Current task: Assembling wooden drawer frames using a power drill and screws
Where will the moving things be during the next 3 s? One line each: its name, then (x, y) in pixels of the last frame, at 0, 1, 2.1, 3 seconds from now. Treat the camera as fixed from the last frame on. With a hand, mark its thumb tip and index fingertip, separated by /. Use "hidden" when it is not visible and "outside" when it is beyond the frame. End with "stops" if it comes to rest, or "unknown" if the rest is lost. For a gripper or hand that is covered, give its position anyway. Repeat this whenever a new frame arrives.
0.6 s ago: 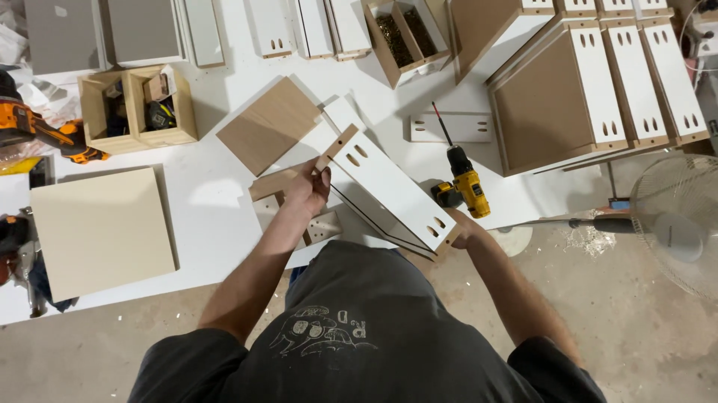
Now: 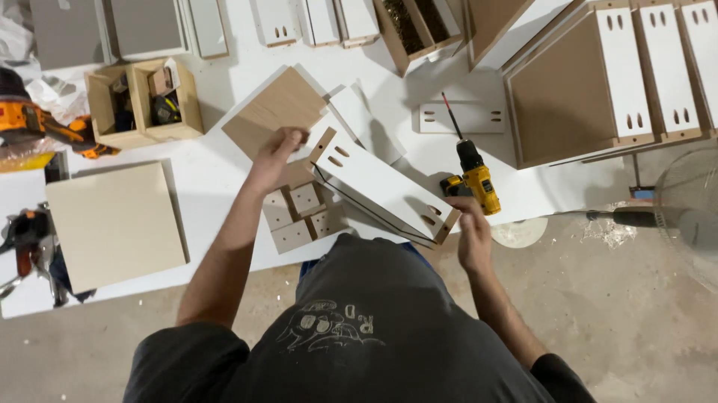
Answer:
white wooden drawer frame: (381, 190) (379, 193) (392, 149) (398, 156)
left hand: (304, 135)/(310, 136) (331, 141)/(336, 130) (300, 133)/(290, 82) (306, 142)/(294, 90)
right hand: (464, 211)/(448, 203) (446, 211)/(436, 207) (470, 167)/(491, 126) (472, 171)/(477, 134)

